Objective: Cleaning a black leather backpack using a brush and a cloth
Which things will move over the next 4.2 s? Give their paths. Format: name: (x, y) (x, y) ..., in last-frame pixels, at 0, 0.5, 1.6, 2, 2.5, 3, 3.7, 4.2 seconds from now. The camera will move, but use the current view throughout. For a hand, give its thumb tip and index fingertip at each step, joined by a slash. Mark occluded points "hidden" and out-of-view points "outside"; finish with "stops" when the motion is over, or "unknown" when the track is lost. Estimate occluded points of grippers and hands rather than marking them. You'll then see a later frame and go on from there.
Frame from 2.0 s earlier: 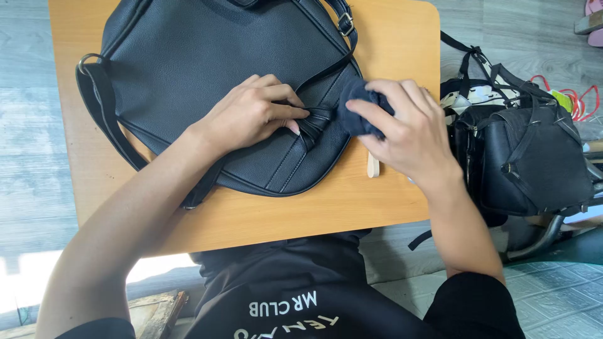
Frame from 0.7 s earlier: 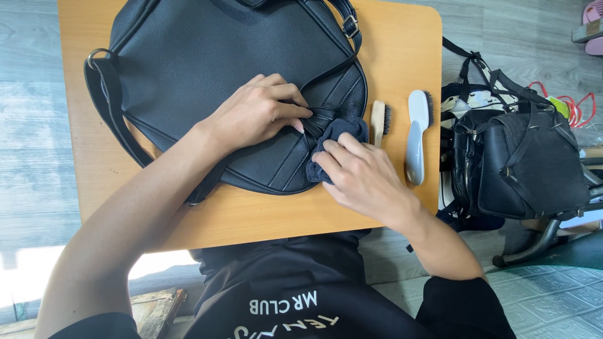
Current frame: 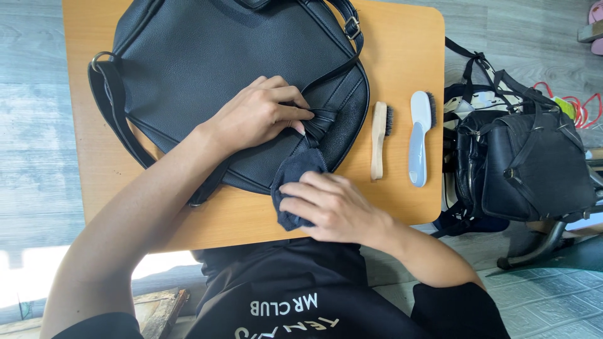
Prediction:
black leather backpack: (239, 85) (239, 85) (237, 84) (239, 84) (240, 78) (243, 80) (249, 79) (250, 68)
dark navy cloth: (299, 188) (355, 113) (338, 146) (359, 107) (401, 91) (417, 49) stops
left hand: (309, 131)/(310, 118) (306, 129)/(308, 119) (307, 131)/(308, 118) (307, 129)/(307, 118) (308, 131)/(313, 116) (327, 170)/(350, 141) (344, 175)/(338, 130) (330, 153)/(330, 151)
right hand: (294, 217)/(282, 204) (356, 133)/(346, 120) (338, 168)/(326, 156) (352, 137)/(343, 119) (408, 119)/(390, 103) (412, 81)/(432, 43) (397, 163)/(411, 149) (399, 163)/(412, 149)

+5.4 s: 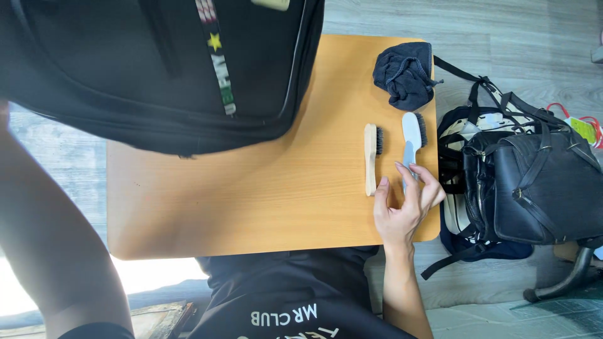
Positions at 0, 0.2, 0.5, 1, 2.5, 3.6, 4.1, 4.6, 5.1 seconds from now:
black leather backpack: (187, 67) (179, 62) (202, 80) (236, 96) (265, 114) (253, 112) (291, 92) (272, 116) (271, 114)
wooden brush: (371, 158) (371, 158) (371, 158) (371, 158) (371, 158) (360, 148) (458, 147) (364, 148) (278, 138)
right hand: (386, 179)/(394, 166) (386, 180)/(396, 167) (392, 179)/(401, 168) (397, 177)/(412, 159) (369, 168)/(378, 162) (323, 162)/(347, 170) (395, 148)/(415, 165) (343, 156)/(360, 165) (276, 149)/(288, 134)

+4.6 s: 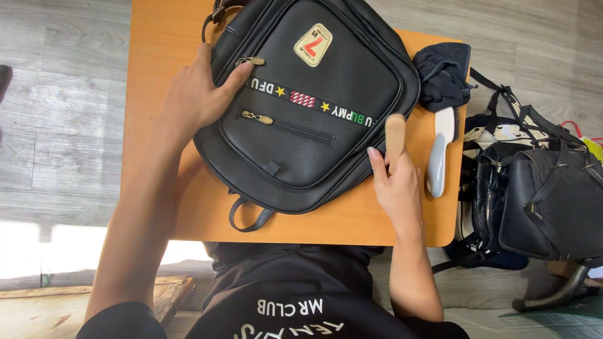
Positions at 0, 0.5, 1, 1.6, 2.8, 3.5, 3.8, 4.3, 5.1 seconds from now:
wooden brush: (395, 147) (312, 127) (307, 127) (305, 131) (300, 135) (289, 157) (305, 130) (297, 142) (290, 157)
left hand: (248, 65)/(217, 67) (243, 39)/(235, 55) (242, 44)/(227, 62) (237, 43)/(211, 67) (239, 44)/(205, 64) (239, 45)/(209, 66) stops
right hand: (374, 152)/(387, 164) (310, 138)/(324, 124) (309, 136)/(303, 115) (315, 139)/(302, 120) (309, 143)/(298, 129) (298, 160)/(287, 146) (311, 142)/(303, 125) (306, 148)/(295, 134) (300, 158)/(290, 143)

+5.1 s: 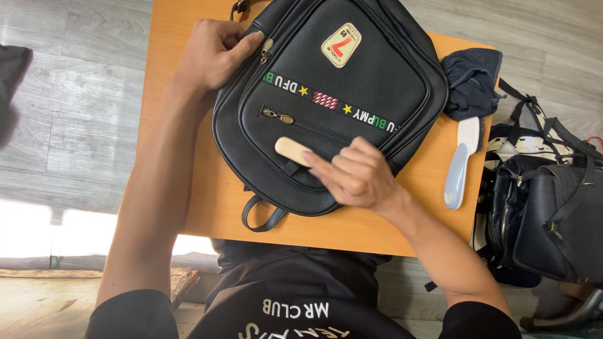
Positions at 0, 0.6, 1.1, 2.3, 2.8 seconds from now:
wooden brush: (306, 158) (317, 137) (309, 149) (342, 118) (346, 118)
right hand: (317, 160)/(308, 145) (325, 149)/(318, 132) (323, 153)/(314, 138) (346, 130)/(336, 117) (347, 132)/(339, 118)

